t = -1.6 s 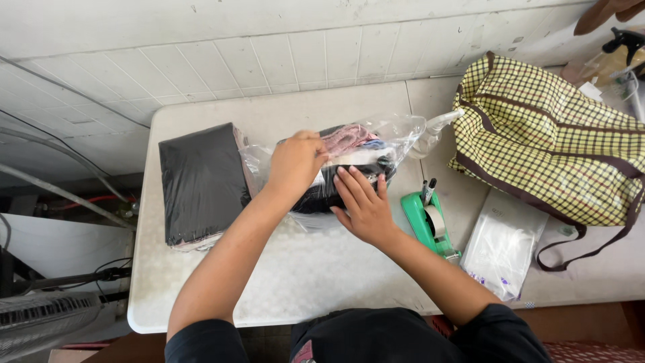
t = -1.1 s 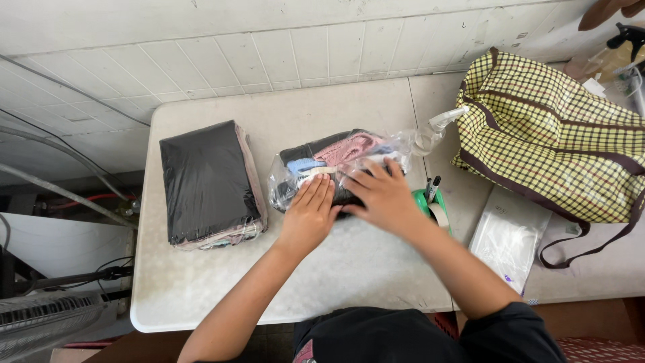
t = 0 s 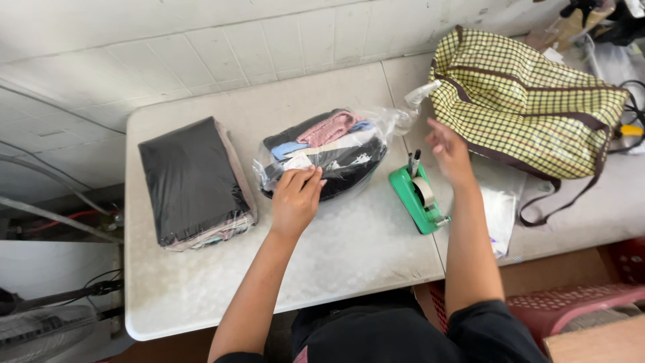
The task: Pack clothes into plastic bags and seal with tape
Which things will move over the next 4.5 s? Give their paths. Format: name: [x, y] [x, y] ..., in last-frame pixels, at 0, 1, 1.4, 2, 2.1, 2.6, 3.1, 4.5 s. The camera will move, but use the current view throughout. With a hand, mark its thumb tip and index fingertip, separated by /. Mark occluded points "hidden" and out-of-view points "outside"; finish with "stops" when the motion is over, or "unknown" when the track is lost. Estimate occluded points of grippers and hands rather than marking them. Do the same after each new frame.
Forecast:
left hand: [324, 179]/[320, 170] [325, 178]/[323, 172] [324, 177]/[322, 170] [324, 179]/[322, 172] [323, 179]/[321, 172] [322, 181]/[319, 169] [332, 194]/[336, 180] [327, 190]/[336, 179]
right hand: [428, 152]/[427, 125] [433, 209]/[439, 216] [425, 228]/[431, 233] [349, 222]/[349, 222] [336, 180]/[339, 188] [362, 192]/[373, 190] [423, 201]/[425, 209] [432, 223]/[439, 223]

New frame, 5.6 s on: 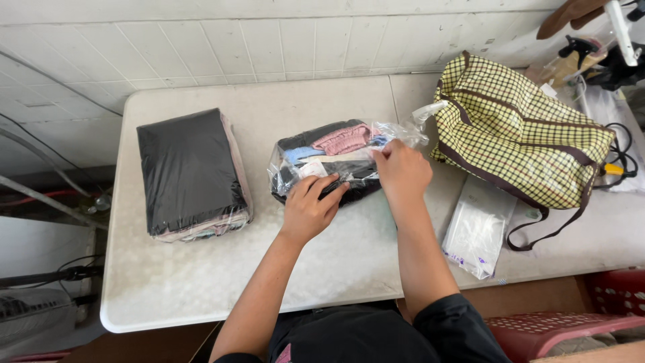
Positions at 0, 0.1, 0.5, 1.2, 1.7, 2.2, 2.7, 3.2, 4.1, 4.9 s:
left hand: [338, 193]/[346, 183] [338, 193]/[347, 183] [334, 192]/[348, 183] [321, 200]/[315, 168] [294, 189]/[298, 164] [270, 176]/[266, 165] [268, 174]/[261, 172] [262, 172]/[261, 180] [250, 141]/[263, 130] [310, 222]/[288, 196]
right hand: [370, 155]/[391, 155] [369, 157]/[410, 143] [426, 183]/[453, 175] [426, 228]/[434, 235] [419, 242]/[424, 246] [424, 240]/[438, 243] [377, 273]/[390, 271] [304, 165]/[310, 172] [305, 221]/[327, 202] [371, 169]/[375, 149]

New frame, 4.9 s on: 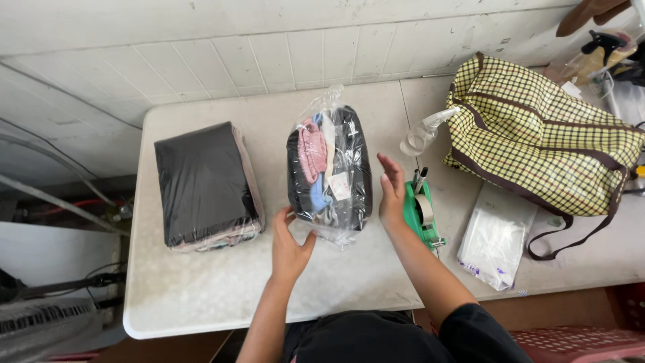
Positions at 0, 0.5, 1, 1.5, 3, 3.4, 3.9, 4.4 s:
left hand: [315, 233]/[292, 209] [343, 231]/[346, 227] [347, 230]/[334, 214] [348, 214]/[344, 207] [342, 208]/[340, 211] [346, 206]/[343, 208] [344, 204]/[343, 207] [343, 202]/[336, 196]
right hand: [375, 180]/[379, 160] [339, 225]/[339, 196] [347, 223]/[350, 224] [343, 211]/[353, 209] [432, 253]/[438, 256] [396, 269]/[399, 259] [352, 199]/[355, 195] [347, 188]/[351, 186]

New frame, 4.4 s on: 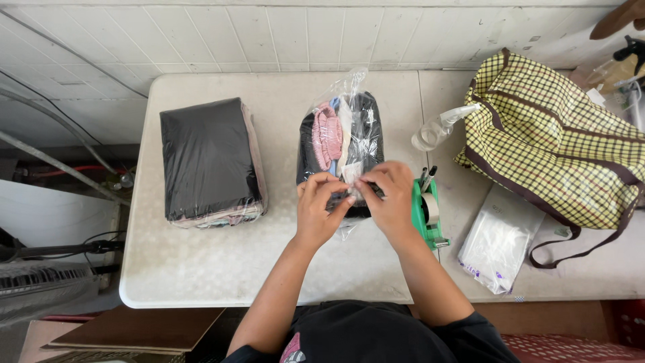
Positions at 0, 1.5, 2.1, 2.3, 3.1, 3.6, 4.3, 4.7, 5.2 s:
clear plastic bag of folded black, pink and blue clothes: [341, 153] [372, 172] [361, 175] [365, 179] [364, 170] [357, 169] stops
left hand: [353, 196]/[346, 189] [371, 249]/[360, 208] [309, 178]/[269, 161] [341, 211]/[315, 192] [357, 233]/[332, 173] [366, 231]/[369, 227] [364, 228]/[347, 201] [367, 221]/[362, 209] [357, 201]/[346, 194]
right hand: [358, 181]/[362, 179] [422, 149]/[413, 140] [421, 225]/[400, 222] [439, 172]/[421, 160] [401, 154]/[393, 142] [359, 229]/[355, 199] [364, 224]/[363, 229] [356, 223]/[361, 223] [405, 193]/[410, 171]

